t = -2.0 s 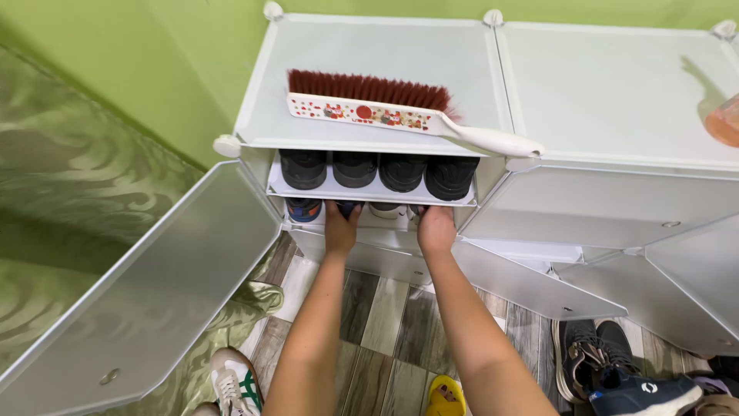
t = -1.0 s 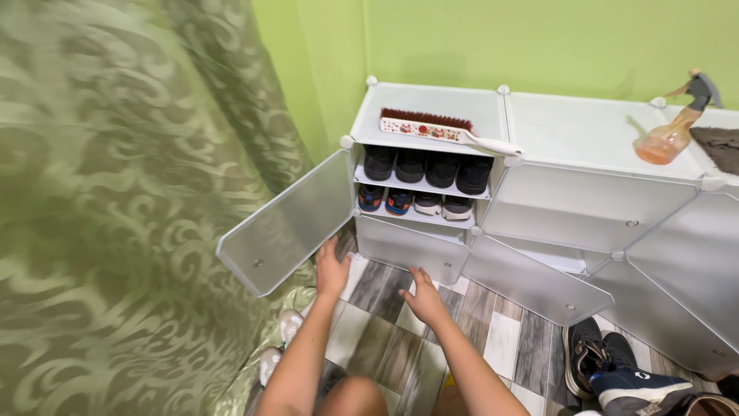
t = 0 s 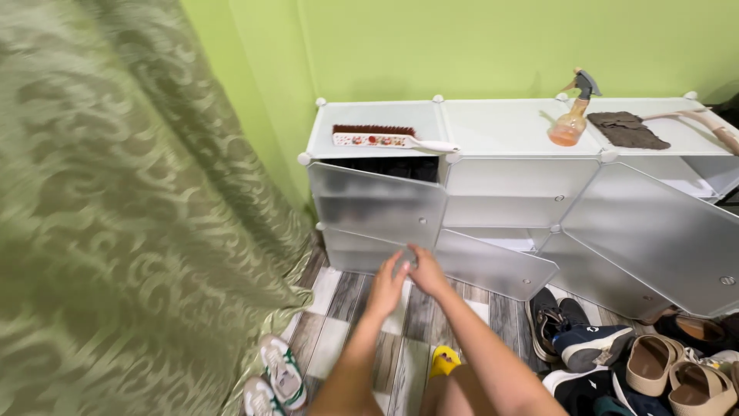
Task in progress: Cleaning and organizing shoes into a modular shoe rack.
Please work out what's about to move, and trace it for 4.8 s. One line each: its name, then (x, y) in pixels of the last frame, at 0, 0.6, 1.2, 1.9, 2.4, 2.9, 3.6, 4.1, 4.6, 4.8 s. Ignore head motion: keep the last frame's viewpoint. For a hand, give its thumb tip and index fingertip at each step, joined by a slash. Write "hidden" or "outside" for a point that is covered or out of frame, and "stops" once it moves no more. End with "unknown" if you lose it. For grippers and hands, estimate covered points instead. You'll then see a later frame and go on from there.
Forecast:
frosted plastic shoe rack door: (375, 208) (381, 203) (381, 191) (378, 206) (370, 214) (366, 216) (362, 200) (366, 197) stops
frosted plastic shoe rack door: (364, 254) (364, 254) (364, 254) (364, 254) (364, 254) (364, 254) (381, 235) (375, 226) stops
left hand: (406, 265)/(400, 251) (419, 284)/(414, 279) (426, 281)/(423, 278) (430, 287)/(427, 285) (417, 230)/(413, 215) (423, 243)/(423, 229) (433, 217)/(421, 206) (429, 223)/(420, 207) (421, 225)/(419, 210) (423, 221)/(422, 211)
right hand: (403, 263)/(407, 243) (449, 205)/(449, 206) (454, 187)/(461, 192) (431, 239)/(439, 239) (429, 245)/(436, 241) (424, 260)/(428, 263) (419, 271)/(421, 270) (425, 244)/(423, 241) (418, 242)/(421, 233) (423, 241)/(428, 237)

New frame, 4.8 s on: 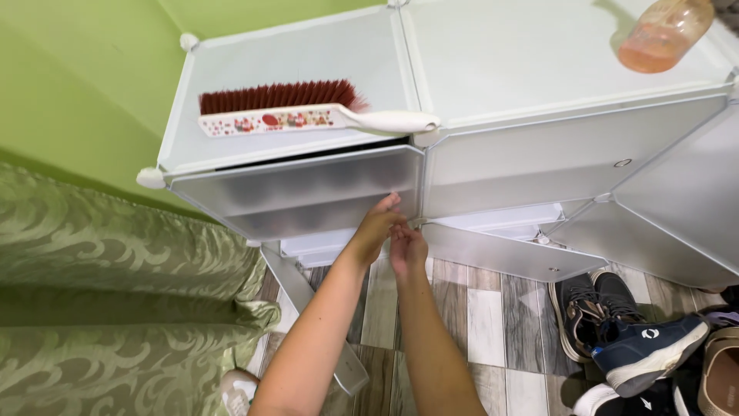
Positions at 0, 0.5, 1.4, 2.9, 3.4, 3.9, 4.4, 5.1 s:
white hand brush with red bristles: (293, 114) (293, 114) (293, 114) (293, 114) (293, 114) (293, 114) (301, 103) (403, 358)
white sneaker with green stripes: (240, 395) (240, 395) (240, 395) outside outside (287, 350) (264, 394) outside
frosted plastic shoe rack door: (303, 303) (303, 303) (229, 369) (242, 369) stops
left hand: (399, 214)/(398, 193) (394, 243)/(391, 217) (250, 389)/(243, 368) outside outside outside outside outside
right hand: (405, 228)/(411, 219) (413, 238)/(419, 233) (277, 410)/(272, 384) outside outside/(253, 405) (314, 345)/(330, 288) (384, 113)/(383, 99) (449, 369)/(468, 370)

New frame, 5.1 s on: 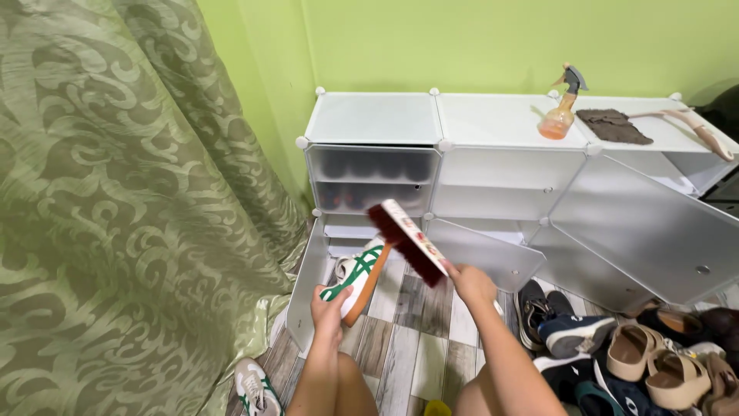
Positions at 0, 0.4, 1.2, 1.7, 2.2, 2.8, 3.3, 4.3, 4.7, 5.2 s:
white hand brush with red bristles: (416, 245) (424, 242) (428, 253) (419, 261) (453, 266) (416, 263) (440, 233) (399, 237) (413, 261) (389, 284)
white sneaker with green stripes: (357, 281) (360, 276) (373, 279) (389, 277) (376, 286) (379, 295) (399, 260) (325, 267) (319, 279) (333, 267)
left hand: (350, 287)/(335, 290) (351, 284)/(337, 288) (371, 296)/(348, 299) (380, 318)/(382, 313) (366, 326)/(367, 328) (376, 325)/(378, 327) (400, 311)/(391, 308) (335, 271)/(319, 275) (300, 290)/(324, 272) (310, 274)/(344, 260)
right hand: (440, 263)/(451, 276) (447, 267)/(459, 283) (466, 272)/(471, 287) (453, 276)/(465, 293) (464, 276)/(481, 295) (451, 275)/(463, 284) (407, 287)/(413, 278) (432, 271)/(431, 282) (443, 282)/(451, 290) (436, 284)/(432, 292)

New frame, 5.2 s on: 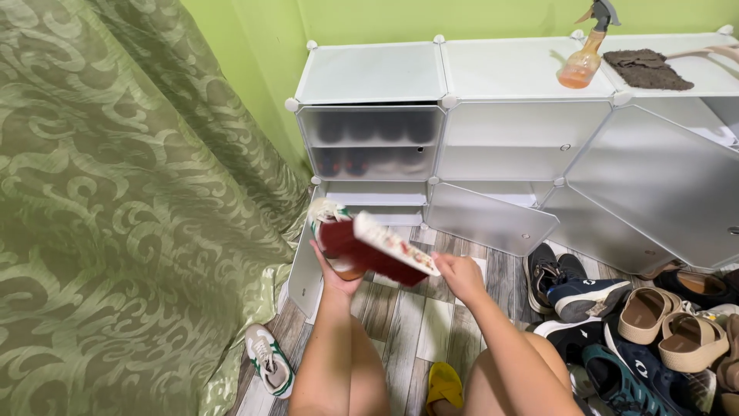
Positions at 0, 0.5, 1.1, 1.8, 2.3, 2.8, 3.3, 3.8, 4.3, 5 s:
white hand brush with red bristles: (387, 252) (415, 228) (410, 234) (424, 223) (410, 250) (436, 221) (432, 215) (424, 191) (421, 189) (394, 224)
white sneaker with green stripes: (333, 235) (358, 238) (369, 257) (363, 249) (362, 225) (368, 227) (369, 224) (380, 232) (397, 272) (325, 238)
left hand: (309, 242)/(345, 228) (335, 237)/(369, 239) (350, 244)/(378, 259) (375, 264)/(342, 241) (376, 263)/(335, 232) (362, 264)/(337, 228) (365, 262)/(336, 228) (401, 263)/(357, 245) (364, 254)/(355, 243) (308, 249)/(305, 245)
right hand: (437, 252)/(434, 260) (464, 240)/(465, 248) (468, 237)/(466, 245) (482, 235)/(483, 242) (460, 244)/(467, 257) (476, 242)/(478, 252) (485, 238)/(485, 244) (415, 249)/(421, 245) (413, 260)/(421, 246) (419, 256)/(433, 257)

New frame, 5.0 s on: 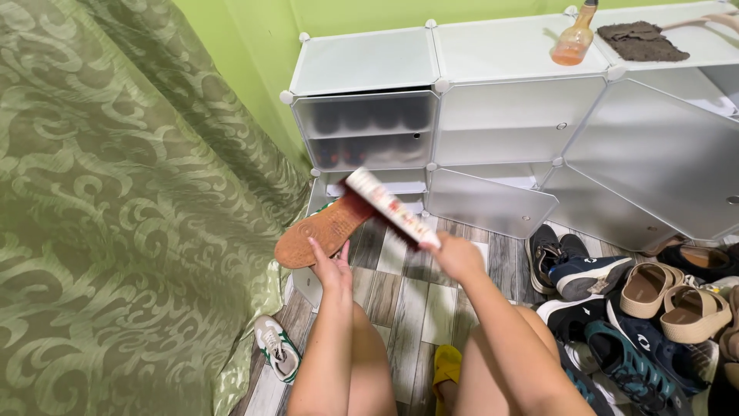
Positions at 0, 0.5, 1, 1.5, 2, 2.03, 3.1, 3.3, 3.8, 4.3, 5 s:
white hand brush with red bristles: (394, 213) (418, 211) (433, 187) (386, 199) (398, 185) (397, 182) (403, 67) (398, 57) (396, 67) stops
white sneaker with green stripes: (326, 229) (331, 222) (342, 220) (372, 260) (374, 259) (371, 256) (370, 227) (374, 222) (383, 231) (384, 241) (382, 244)
left hand: (309, 240)/(307, 237) (315, 236)/(307, 232) (313, 234)/(316, 228) (336, 227)/(351, 226) (358, 231)/(377, 232) (353, 229)/(375, 230) (341, 213)/(366, 200) (344, 211)/(369, 203) (369, 228)/(356, 203) (373, 242)/(359, 209) (380, 246)/(358, 212)
right hand: (419, 244)/(434, 244) (434, 241)/(445, 246) (442, 229)/(445, 236) (390, 263)/(399, 253) (397, 241)/(404, 243) (404, 237)/(409, 244) (439, 81)/(437, 77) (438, 70)/(437, 65) (400, 219)/(401, 182) (415, 233)/(411, 223) (401, 265)/(388, 260)

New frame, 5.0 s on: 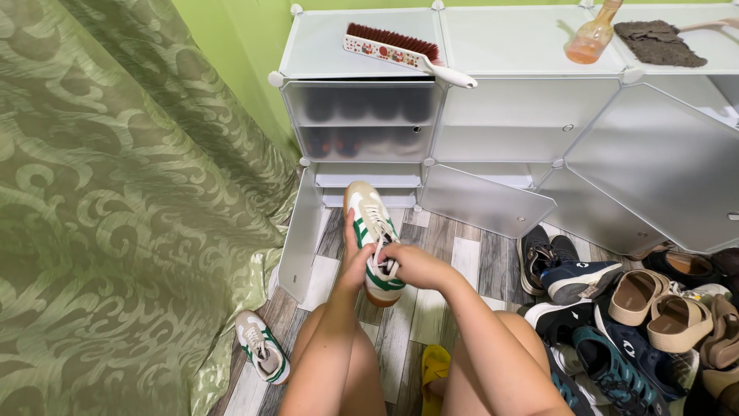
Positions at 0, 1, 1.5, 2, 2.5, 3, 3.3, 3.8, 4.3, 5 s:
white sneaker with green stripes: (374, 243) (374, 235) (356, 228) (359, 226) (352, 224) (351, 222) (360, 216) (358, 220) (375, 228) (401, 172)
left hand: (373, 245)/(350, 207) (370, 242)/(347, 204) (368, 238)/(331, 203) (370, 243)/(332, 204) (366, 239)/(325, 204) (359, 236)/(319, 203) (365, 237)/(363, 231) (356, 220)/(351, 215) (374, 220)/(371, 219) (389, 188)/(383, 180)
right hand: (394, 266)/(381, 260) (387, 241)/(395, 222) (378, 261)/(380, 257) (386, 233)/(398, 221) (385, 242)/(385, 237) (384, 293)/(377, 264) (379, 275)/(381, 264) (374, 278)/(382, 265) (382, 269)/(383, 258) (396, 185)/(400, 172)

